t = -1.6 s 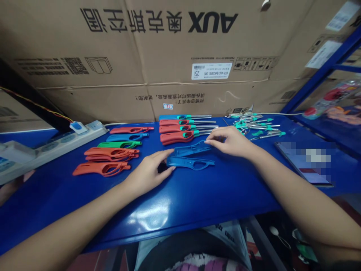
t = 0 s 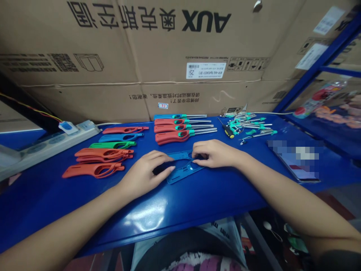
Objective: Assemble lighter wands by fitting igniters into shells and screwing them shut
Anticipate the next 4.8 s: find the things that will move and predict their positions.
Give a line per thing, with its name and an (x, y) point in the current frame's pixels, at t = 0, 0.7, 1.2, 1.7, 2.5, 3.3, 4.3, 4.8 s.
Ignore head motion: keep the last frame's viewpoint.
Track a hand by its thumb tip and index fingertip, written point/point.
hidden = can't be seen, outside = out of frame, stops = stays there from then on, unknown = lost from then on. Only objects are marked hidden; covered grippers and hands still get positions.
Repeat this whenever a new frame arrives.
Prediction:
metal igniter wand with teal collar and wires: hidden hidden hidden (268, 116) (262, 115) (210, 142) (209, 161) (207, 168)
left hand: (173, 168)/(175, 162) (174, 176)/(177, 165) (175, 174)/(178, 165) (173, 173)/(176, 164) (173, 173)/(176, 164) (179, 171)/(177, 158) (172, 166)/(175, 164) (173, 170)/(174, 168)
right hand: (196, 162)/(195, 161) (221, 128)/(219, 128) (249, 130)/(246, 127) (252, 116)/(250, 114) (245, 115)/(248, 115) (205, 147)/(204, 145) (202, 167)/(202, 166) (204, 171)/(206, 171)

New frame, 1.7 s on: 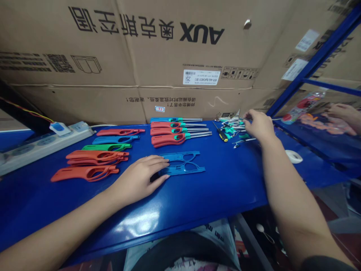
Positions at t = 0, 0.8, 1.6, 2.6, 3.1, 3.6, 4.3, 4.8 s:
metal igniter wand with teal collar and wires: (258, 122) (253, 121) (205, 145) (204, 164) (202, 170) (199, 168) stops
right hand: (244, 121)/(243, 119) (238, 120)/(241, 121) (200, 150)/(200, 149) (197, 170)/(197, 169) (199, 174)/(201, 174) (199, 168)/(203, 173) (197, 168)/(200, 172) (196, 172)/(198, 172)

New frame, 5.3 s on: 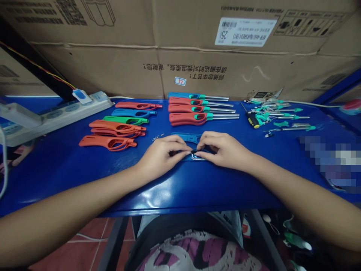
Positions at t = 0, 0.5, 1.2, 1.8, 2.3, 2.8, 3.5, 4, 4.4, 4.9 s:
metal igniter wand with teal collar and wires: (214, 154) (214, 153) (216, 154) (216, 155) (215, 153) (214, 153) (215, 153) (220, 152) (226, 152) (226, 152)
left hand: (189, 153)/(194, 152) (190, 160)/(196, 149) (188, 160)/(193, 153) (188, 160)/(193, 152) (186, 161)/(196, 150) (187, 160)/(195, 157) (187, 161)/(196, 158) (186, 161)/(197, 159) (185, 160)/(195, 158) (186, 160)/(195, 156)
right hand: (197, 154)/(197, 152) (198, 150)/(201, 150) (200, 151)/(200, 151) (204, 157)/(203, 155) (206, 157)/(206, 154) (209, 156)/(206, 155) (208, 157)/(207, 155) (208, 158)/(207, 161) (252, 113)/(243, 106) (260, 120)/(259, 119)

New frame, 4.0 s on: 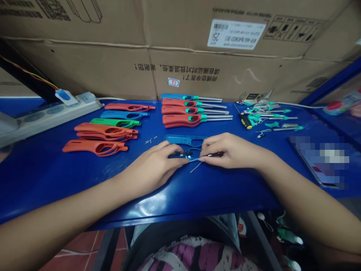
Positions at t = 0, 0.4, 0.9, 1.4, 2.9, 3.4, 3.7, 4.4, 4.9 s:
small teal plastic trigger: hidden hidden (255, 117) (231, 136) (191, 155) (191, 156) (190, 156) (193, 158) (191, 155)
left hand: (180, 165)/(192, 163) (179, 164)/(190, 161) (180, 164)/(190, 160) (180, 164)/(191, 159) (181, 163)/(188, 154) (182, 164)/(187, 156) (182, 165)/(187, 154) (177, 165)/(192, 154) (176, 164)/(191, 154)
right hand: (203, 161)/(202, 164) (245, 115)/(236, 108) (253, 121)/(251, 121) (234, 128)/(235, 127) (200, 156)/(201, 158) (201, 157)/(202, 160) (202, 158)/(201, 161) (205, 138)/(205, 142) (247, 106)/(245, 109)

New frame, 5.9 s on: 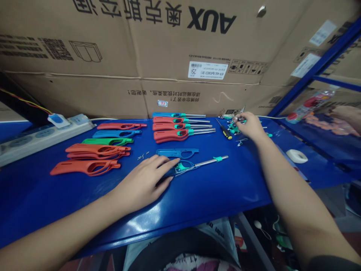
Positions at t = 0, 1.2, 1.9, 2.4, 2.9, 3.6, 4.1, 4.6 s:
small clear fuel tank: hidden hidden hidden hidden (242, 125) (204, 130) (181, 164) (178, 172)
left hand: (170, 176)/(180, 161) (169, 175)/(180, 161) (170, 174)/(180, 161) (171, 174)/(180, 161) (170, 174)/(180, 161) (174, 171)/(178, 152) (174, 171)/(182, 164) (178, 179)/(184, 176)
right hand: (235, 121)/(233, 121) (242, 127)/(239, 125) (240, 127)/(238, 125) (240, 129)/(238, 126) (242, 132)/(238, 128) (202, 133)/(203, 132) (184, 170)/(178, 162) (187, 172)/(181, 173)

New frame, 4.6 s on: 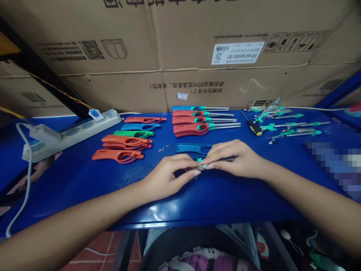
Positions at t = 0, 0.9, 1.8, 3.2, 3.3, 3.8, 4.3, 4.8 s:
small clear fuel tank: (199, 167) (192, 159) (191, 160) (188, 162) (189, 162) (189, 163) (191, 163) (194, 161)
left hand: (198, 174)/(204, 172) (195, 165)/(191, 162) stops
right hand: (209, 168)/(201, 169) (205, 164)/(206, 164) (204, 162)/(206, 161) (205, 159)/(205, 161) (205, 159)/(205, 161) (204, 160)/(205, 162) stops

